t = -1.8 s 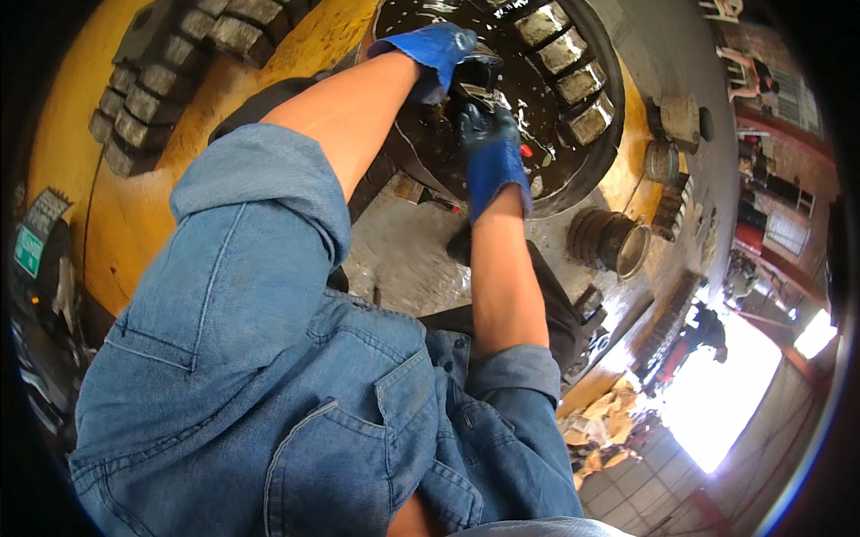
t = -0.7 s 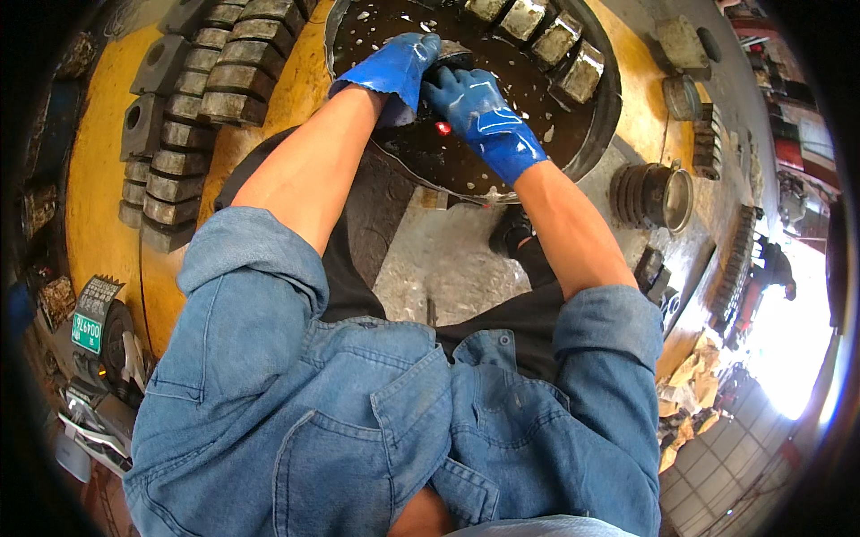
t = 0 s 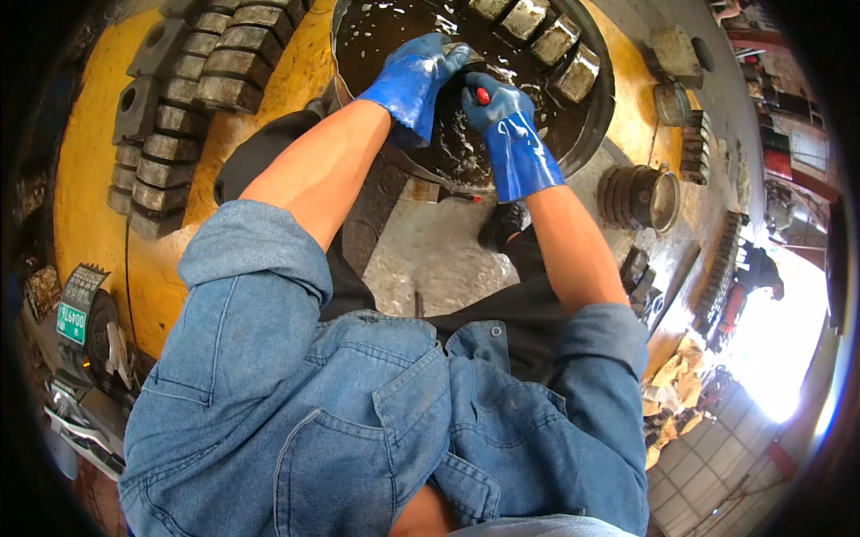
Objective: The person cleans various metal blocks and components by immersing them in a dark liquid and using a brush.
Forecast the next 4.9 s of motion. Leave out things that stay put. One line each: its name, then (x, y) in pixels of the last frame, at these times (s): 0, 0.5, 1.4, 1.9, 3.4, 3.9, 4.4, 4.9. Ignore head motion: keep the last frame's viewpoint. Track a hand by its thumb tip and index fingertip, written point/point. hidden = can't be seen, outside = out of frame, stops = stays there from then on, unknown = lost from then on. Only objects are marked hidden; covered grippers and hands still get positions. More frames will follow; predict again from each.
paintbrush with red-tipped black handle: (474, 91) (487, 92) (476, 84) (548, 116) (609, 80) (594, 93) (596, 91) (594, 83)
metal valve block with many holes: (460, 64) (473, 69) (468, 73) (506, 91) (444, 92) (457, 102) (471, 114) (485, 127)
dark metal block with a few holes: hidden hidden hidden hidden hidden (449, 57) (471, 69) (480, 89)
left hand: (472, 55)/(458, 49) (476, 57)/(461, 48) (468, 47)/(460, 44) (489, 92)/(478, 52) (423, 57)/(411, 57) (408, 90)/(408, 48) (465, 92)/(458, 46) (490, 94)/(481, 70)
right hand: (468, 90)/(468, 80) (470, 95)/(473, 90) (456, 94)/(465, 93) (539, 105)/(536, 104) (589, 97)/(585, 93) (579, 103)/(576, 101) (577, 110)/(576, 104) (581, 99)/(581, 91)

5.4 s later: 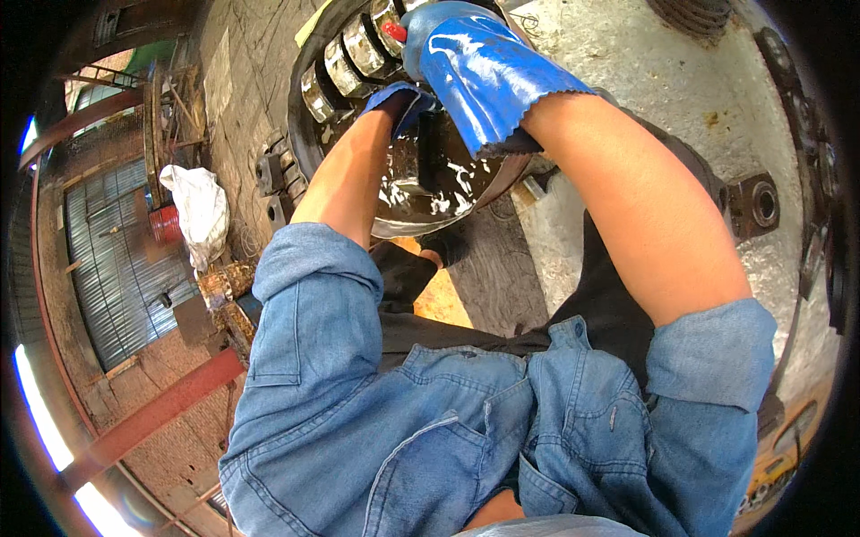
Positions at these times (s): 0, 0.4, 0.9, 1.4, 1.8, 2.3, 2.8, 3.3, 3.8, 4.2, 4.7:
paintbrush with red-tipped black handle: (398, 32) (385, 29) (418, 38) (426, 102) (394, 146) (409, 181) (402, 182) (417, 169) (420, 149) (462, 108) (407, 148)
metal valve block with many holes: (414, 164) (414, 164) (392, 172) (380, 180) (381, 178) (380, 180) (379, 181) (379, 179) stops
dark metal block with a few holes: (425, 118) (423, 129) (412, 138) stops
left hand: (434, 102)/(427, 105) (427, 120)/(415, 90) (414, 165)/(368, 127) (413, 184)/(368, 144) (415, 185)/(372, 144) (414, 185)/(375, 145) (414, 182)/(376, 144) stops
right hand: (426, 61)/(428, 48) (400, 54)/(401, 46) (410, 62)/(426, 56) (418, 115)/(414, 103) (398, 153)/(374, 147) (419, 186)/(394, 188) (414, 185)/(391, 187) (423, 170)/(405, 167) (426, 155)/(406, 149) (467, 113)/(454, 102) (415, 157)/(395, 151)

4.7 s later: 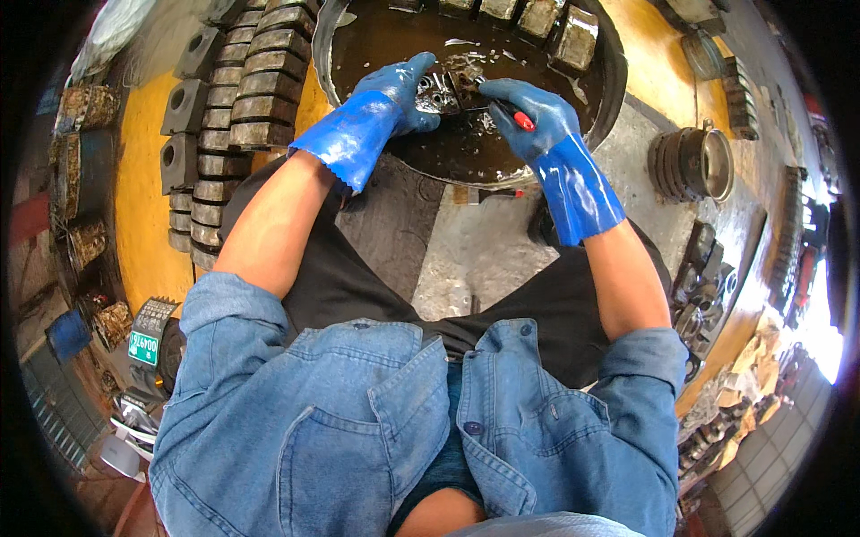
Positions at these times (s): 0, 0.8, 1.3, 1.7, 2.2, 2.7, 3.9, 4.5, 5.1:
paintbrush with red-tipped black handle: (494, 99) (467, 118) (467, 121) (474, 113) (491, 95) (516, 58) (492, 93) (489, 107) (487, 126)
right hand: (490, 111)/(482, 91) (470, 125)/(452, 107) (470, 123)/(458, 104) (478, 124)/(460, 102) (481, 94)/(481, 81) (504, 56)/(506, 45) (485, 101)/(478, 80) (498, 112)/(483, 92) (505, 139)/(478, 112)

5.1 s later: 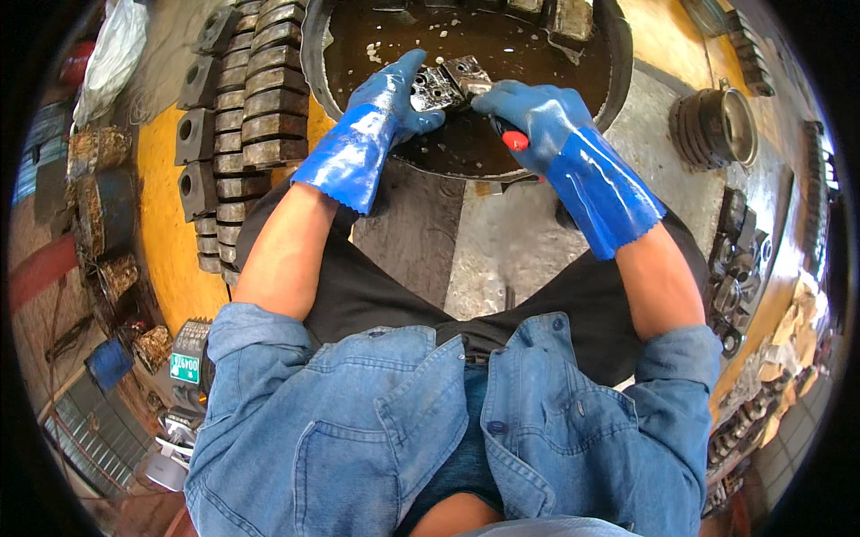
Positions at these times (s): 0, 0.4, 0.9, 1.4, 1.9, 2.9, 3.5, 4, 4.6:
paintbrush with red-tipped black handle: (492, 115) (489, 110) (489, 106) (477, 116) (539, 83) (458, 119) (447, 106) (455, 108) (519, 72)
right hand: (513, 126)/(480, 102) (520, 133)/(482, 102) (516, 118)/(480, 91) (496, 128)/(460, 104) (531, 87)/(525, 76) (468, 119)/(443, 100) (458, 112)/(430, 91) (464, 108)/(444, 89) (515, 74)/(509, 58)

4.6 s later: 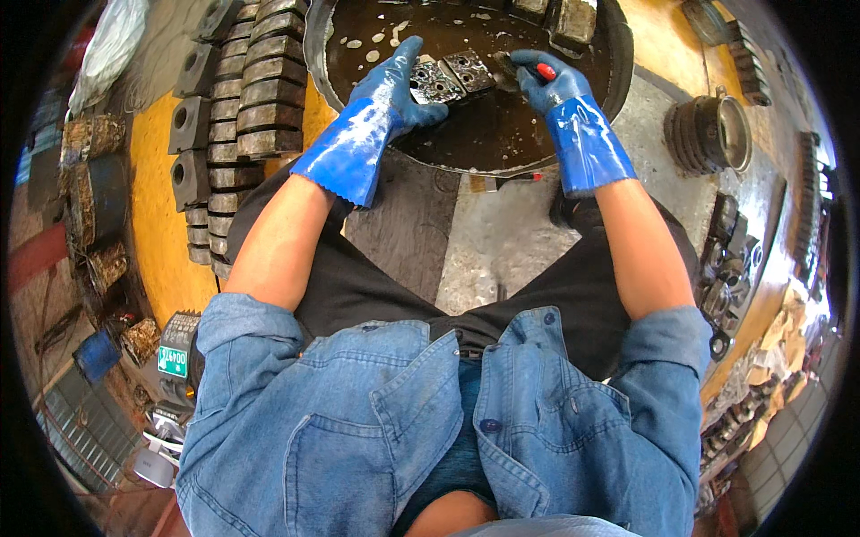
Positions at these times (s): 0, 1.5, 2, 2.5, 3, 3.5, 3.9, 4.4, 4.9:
paintbrush with red-tipped black handle: (521, 71) (488, 68) (481, 80) (474, 89) (505, 62) (517, 49) outside stops
right hand: (517, 73)/(513, 57) (481, 70)/(470, 60) (481, 87)/(463, 75) (475, 93)/(464, 82) (493, 66)/(482, 50) (527, 48)/(518, 36) outside outside/(646, 0) (620, 27)/(612, 32)

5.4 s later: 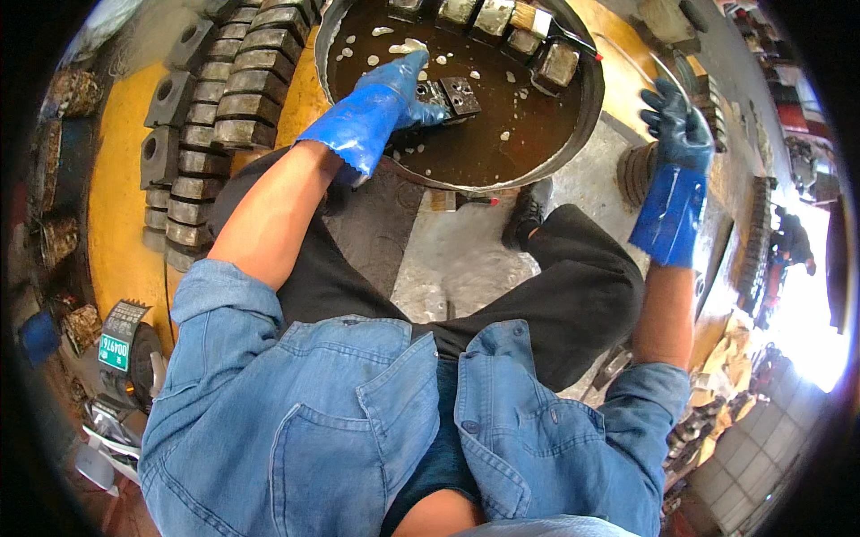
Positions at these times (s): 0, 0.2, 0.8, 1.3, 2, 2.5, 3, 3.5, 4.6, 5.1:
metal valve block with many holes: (430, 101) (427, 111) (434, 105) (434, 105) (436, 104) (419, 87) (410, 80) (421, 77) (426, 77) (419, 73)
bent metal wire rod: (658, 83) (540, 78) (506, 92) (490, 110) (484, 123) (472, 122) (452, 115) (451, 105) (449, 97) (463, 115)
left hand: (434, 112)/(420, 53) (455, 83)/(438, 31) (442, 61)/(450, 41) (432, 53)/(431, 47) (438, 125)/(428, 66) (416, 112)/(401, 61) (411, 102)/(391, 48) (418, 102)/(397, 47) (426, 102)/(411, 46) (422, 100)/(401, 48)
right hand: (667, 93)/(656, 80) (587, 98)/(563, 84) (524, 106)/(503, 107) (509, 139)/(484, 131) (487, 138)/(476, 138) (471, 138)/(466, 138) (458, 131)/(449, 132) (459, 123)/(456, 126) (454, 111)/(459, 117) (471, 139)/(473, 147)

